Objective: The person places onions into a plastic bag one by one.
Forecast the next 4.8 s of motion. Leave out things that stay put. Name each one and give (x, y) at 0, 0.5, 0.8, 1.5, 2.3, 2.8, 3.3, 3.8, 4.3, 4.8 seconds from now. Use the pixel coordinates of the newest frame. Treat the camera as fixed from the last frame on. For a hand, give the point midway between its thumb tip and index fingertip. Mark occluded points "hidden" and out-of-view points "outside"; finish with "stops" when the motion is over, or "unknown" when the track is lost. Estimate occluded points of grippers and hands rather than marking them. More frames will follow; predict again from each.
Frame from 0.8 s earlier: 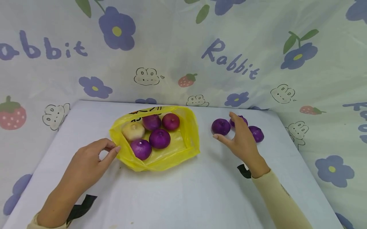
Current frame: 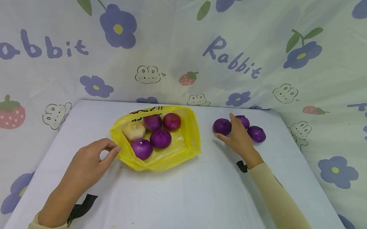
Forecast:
purple onion: (222, 127) (221, 127) (221, 126) (222, 126) (220, 127) (217, 128) (210, 128) (192, 133) (175, 137) (174, 137)
right hand: (218, 125) (217, 125) (218, 126) (218, 126) (216, 128) (212, 129) (205, 130) (185, 134) (168, 139) (168, 138)

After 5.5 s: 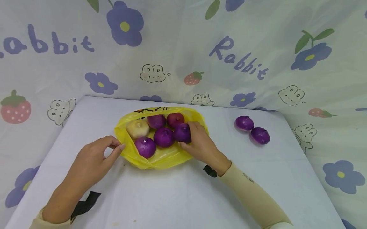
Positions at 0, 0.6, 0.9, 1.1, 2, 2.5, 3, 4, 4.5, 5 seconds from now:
right hand: (177, 133) (176, 133) (176, 134) (176, 134) (175, 134) (177, 136) (182, 139) (211, 141) (228, 138) (241, 137)

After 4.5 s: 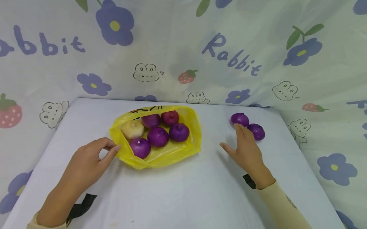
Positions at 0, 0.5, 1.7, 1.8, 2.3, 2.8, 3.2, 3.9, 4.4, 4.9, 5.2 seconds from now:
purple onion: (256, 132) (256, 132) (254, 131) (254, 131) (254, 132) (254, 134) (254, 134) (249, 132) (238, 127) (217, 126) (208, 127)
right hand: (223, 136) (236, 134) (250, 128) (250, 129) (250, 131) (249, 133) (249, 133) (244, 130) (230, 126) (210, 126) (200, 128)

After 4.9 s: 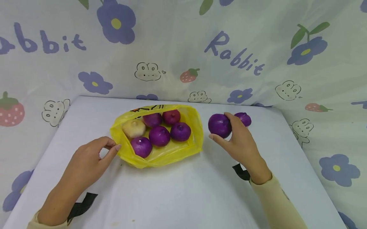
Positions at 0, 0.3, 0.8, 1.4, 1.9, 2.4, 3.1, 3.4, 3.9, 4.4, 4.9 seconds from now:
purple onion: (220, 126) (210, 128) (190, 135) (170, 143) (160, 151) (158, 156) stops
right hand: (212, 126) (202, 128) (180, 137) (163, 145) (153, 153) (151, 157) (153, 159) (153, 157) (156, 155) (169, 149) (185, 147)

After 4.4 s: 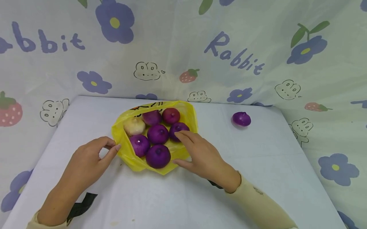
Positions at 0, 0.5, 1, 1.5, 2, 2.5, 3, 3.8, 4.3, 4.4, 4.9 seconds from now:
right hand: (168, 149) (185, 147) (204, 140) (218, 133) (232, 126) (239, 121) (238, 118) (238, 120) (234, 122) stops

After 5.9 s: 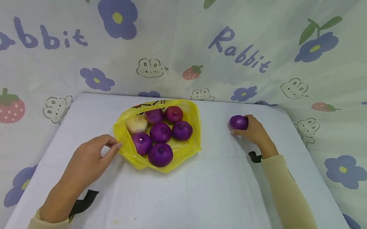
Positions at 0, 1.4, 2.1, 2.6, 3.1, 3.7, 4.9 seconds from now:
purple onion: (239, 123) (222, 128) (193, 133) (178, 141) (180, 144) (180, 148) (181, 153)
right hand: (234, 125) (217, 131) (187, 136) (172, 142) (175, 144) (175, 148) (174, 154)

